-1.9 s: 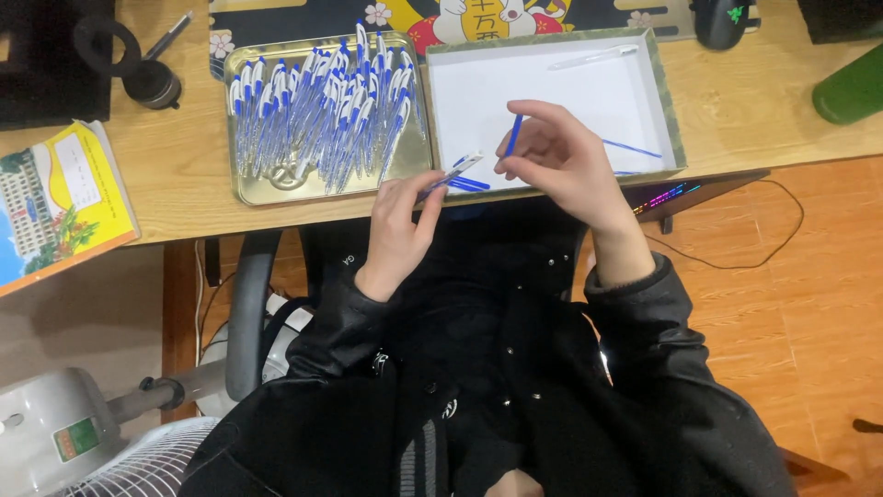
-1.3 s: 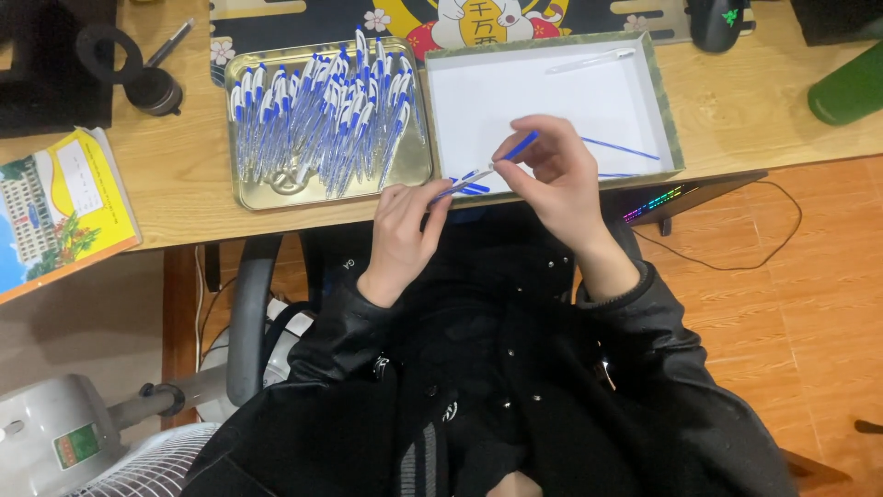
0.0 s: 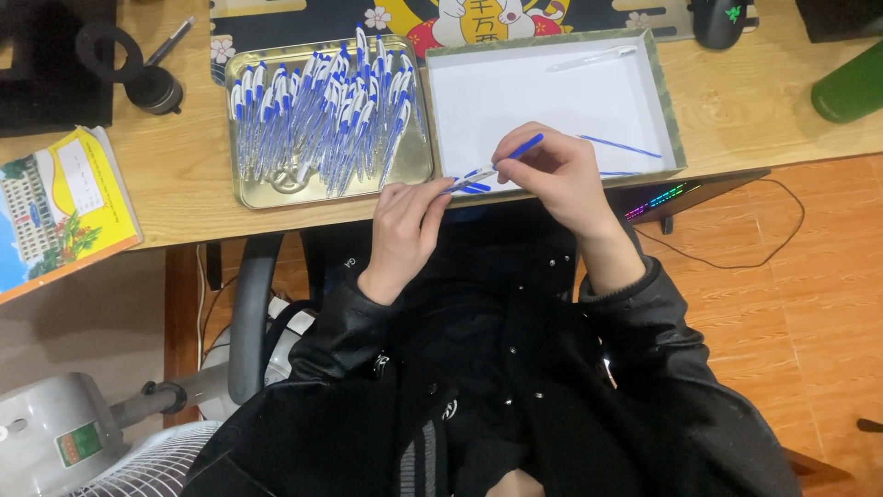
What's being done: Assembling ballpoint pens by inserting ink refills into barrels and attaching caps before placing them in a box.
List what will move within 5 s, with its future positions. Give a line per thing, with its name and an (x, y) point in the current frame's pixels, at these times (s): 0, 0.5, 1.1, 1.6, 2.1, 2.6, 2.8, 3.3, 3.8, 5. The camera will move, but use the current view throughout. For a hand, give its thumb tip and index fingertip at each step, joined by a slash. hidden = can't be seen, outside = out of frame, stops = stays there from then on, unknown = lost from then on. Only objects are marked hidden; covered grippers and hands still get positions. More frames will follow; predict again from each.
blue and white ballpoint pen: (447, 189) (446, 188) (448, 187) (443, 180) (435, 175) (410, 183) (406, 183) (431, 186) (458, 200) (390, 161)
short blue pen plunger: (526, 146) (515, 159) (515, 165) (501, 151) (484, 164) (453, 168) hidden hidden hidden hidden
left hand: (449, 196)/(455, 179) (443, 194)/(449, 179) (443, 194)/(448, 181) (438, 190)/(443, 174) (421, 188)/(431, 171) (421, 188)/(415, 171) (421, 190)/(410, 170) (440, 193)/(432, 180) (463, 208)/(457, 194) (394, 176)/(391, 157)
right hand: (494, 166)/(495, 159) (503, 160)/(485, 162) (495, 172)/(483, 167) (507, 154)/(503, 138) (493, 165)/(491, 157) (468, 181)/(451, 164) (461, 196)/(445, 160) (507, 150)/(493, 120) (513, 172)/(520, 93) (540, 136)/(549, 78)

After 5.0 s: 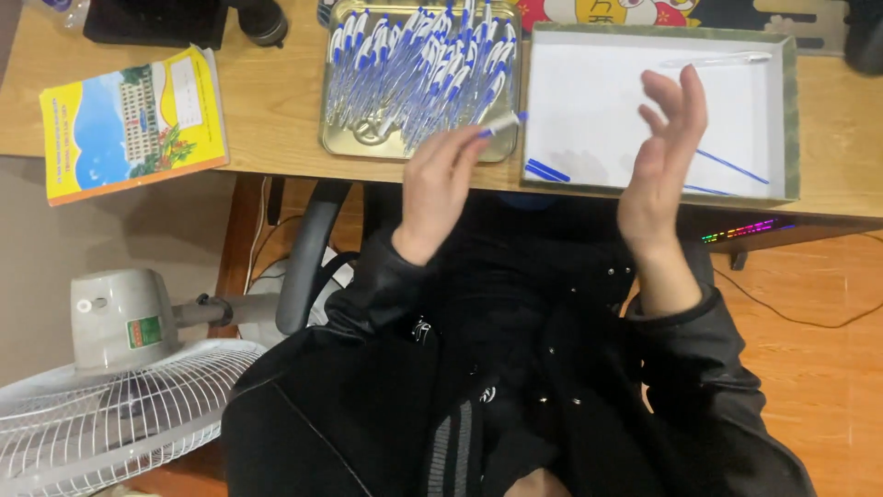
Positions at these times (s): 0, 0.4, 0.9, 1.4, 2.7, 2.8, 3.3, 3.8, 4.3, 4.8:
blue and white ballpoint pen: (483, 133) (366, 53) (362, 47) (362, 47) (362, 47) (362, 47) hidden hidden hidden hidden
thin blue ink refill: (730, 166) (730, 166) (719, 158) (693, 150) (618, 121) (623, 125) (706, 172) hidden hidden hidden
left hand: (482, 149)/(483, 130) (390, 68)/(377, 36) (575, 197)/(566, 185) (575, 197)/(576, 188) (567, 191)/(554, 183) (564, 192)/(551, 185) (562, 192)/(547, 185) (562, 193)/(549, 184) (562, 192)/(550, 183) (554, 192)/(556, 179)
right hand: (659, 135)/(685, 74) (740, 103)/(731, 101) (717, 169)/(712, 162) (705, 146)/(691, 150) (627, 120)/(622, 123) (629, 129)/(626, 129) (725, 174)/(707, 179) (713, 184)/(725, 206) (711, 184)/(730, 216) (573, 201)/(572, 189)

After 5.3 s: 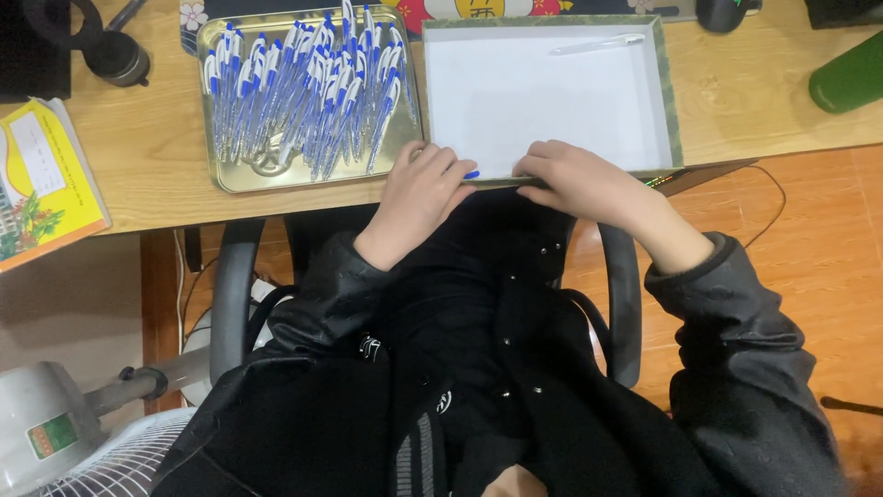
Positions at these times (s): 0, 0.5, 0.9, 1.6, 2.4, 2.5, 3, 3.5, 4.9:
blue and white ballpoint pen: hidden hidden hidden (493, 177) (509, 169) (517, 182) (498, 159) (472, 175) (582, 138)
clear pen barrel with white clip: hidden hidden hidden hidden (337, 111) (365, 118) (539, 143) (517, 154) (469, 211)
left hand: (471, 188)/(468, 171) (432, 162)/(422, 137) (312, 119)/(301, 122) (466, 199)/(466, 181) (343, 112)/(340, 96) (368, 128)/(372, 107) (470, 190)/(462, 138) (513, 215)/(503, 180) (470, 203)/(467, 174)
right hand: (521, 193)/(522, 180) (521, 190)/(521, 174) (509, 179)/(507, 169) (482, 182)/(472, 176) (504, 154)/(497, 171) (502, 156)/(497, 179) (525, 143)/(512, 132) (499, 143)/(482, 149) (622, 111)/(544, 150)

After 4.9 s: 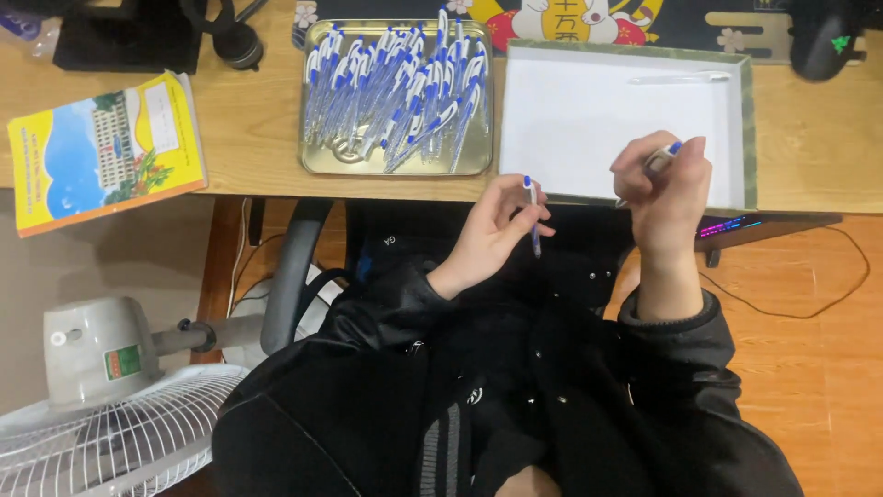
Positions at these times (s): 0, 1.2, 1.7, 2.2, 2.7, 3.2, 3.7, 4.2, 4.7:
blue and white ballpoint pen: (660, 160) (623, 203) (598, 216) (596, 218) (592, 224) (589, 207) (594, 195) stops
clear pen barrel with white clip: (533, 218) (524, 192) (523, 187) (528, 190) (524, 191) stops
left hand: (535, 211)/(536, 182) (506, 188)/(500, 161) (511, 190)/(508, 165) (520, 195)/(515, 168) (521, 195)/(518, 172) (515, 194)/(511, 175) stops
right hand: (706, 138)/(618, 168) (567, 200)/(583, 181) (536, 195)/(526, 185) (535, 194)/(535, 188) (531, 198)/(526, 190) (530, 192)/(524, 188) stops

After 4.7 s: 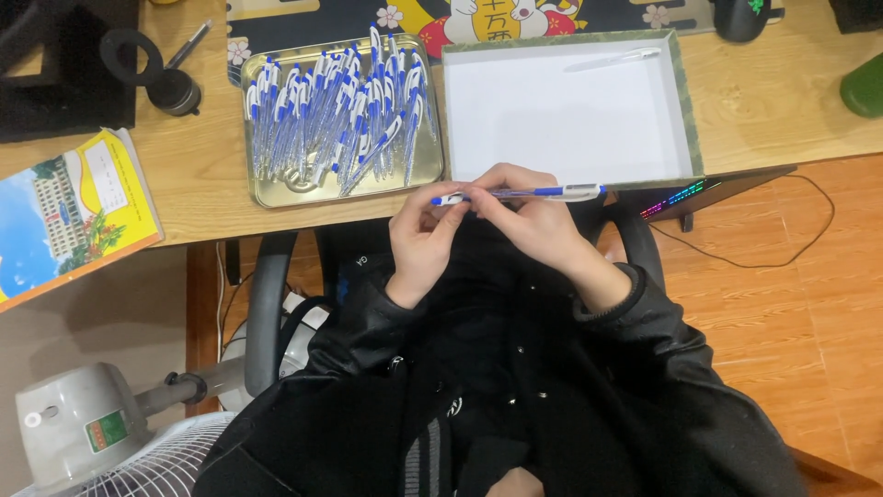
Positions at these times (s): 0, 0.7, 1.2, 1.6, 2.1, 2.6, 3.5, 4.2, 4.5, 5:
blue and white ballpoint pen: (534, 192) (535, 198) (539, 194) (532, 205) (538, 222) (561, 214) (565, 203) (615, 179) (622, 174) (625, 170)
clear pen barrel with white clip: (464, 200) (465, 200) (466, 201) (464, 197) (461, 197) (478, 167) (480, 189) (563, 146) (574, 139) (579, 132)
short blue pen plunger: hidden hidden hidden hidden hidden hidden (429, 186) (470, 147) (485, 159) (484, 169)
left hand: (464, 202)/(453, 184) (466, 204)/(455, 188) (468, 205)/(458, 188) (459, 203)/(453, 183) (460, 200)/(456, 183) (443, 170)/(461, 142) (444, 187)/(453, 167) (475, 159)/(479, 134) (486, 168)/(488, 162) (497, 192)/(491, 182)
right hand: (471, 190)/(468, 191) (474, 192)/(471, 198) (475, 188)/(476, 203) (464, 199)/(464, 188) (469, 207)/(470, 197) (504, 184)/(504, 169) (537, 162)/(511, 157) (561, 153)/(559, 149) (569, 147)/(570, 141) (577, 140)/(578, 135)

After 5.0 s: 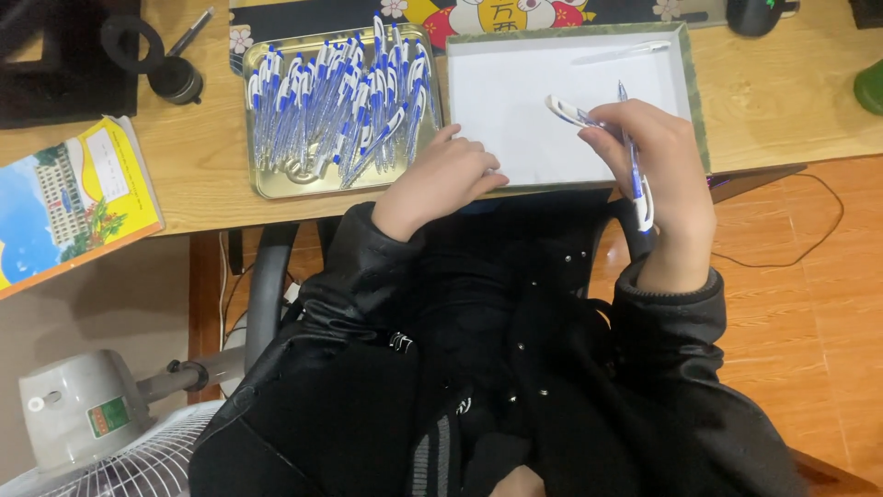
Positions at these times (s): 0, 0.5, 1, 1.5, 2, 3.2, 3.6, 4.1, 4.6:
blue and white ballpoint pen: (633, 160) (602, 167) (611, 165) (641, 141) (692, 70) hidden hidden hidden hidden
clear pen barrel with white clip: (586, 120) (560, 145) (556, 152) (568, 136) (580, 121) (623, 55) (621, 57) (625, 59) (629, 62)
thin blue ink refill: hidden hidden hidden (551, 137) (559, 135) (521, 131) (518, 128) (516, 121) (472, 105)
left hand: (501, 182)/(495, 172) (515, 155)/(517, 135) (515, 156)/(514, 146) (521, 155)/(519, 145) (529, 166)/(524, 159) (503, 158)/(500, 153) (499, 156)/(496, 152) (497, 154)/(494, 151) (462, 144)/(460, 143)
right hand: (584, 129)/(586, 123) (560, 149)/(558, 141) (566, 158)/(561, 134) (583, 126)/(589, 107) (760, 65)/(737, 41) (622, 70)/(647, 79) (632, 65)/(637, 58) (545, 99)/(532, 81) (507, 80)/(518, 80)

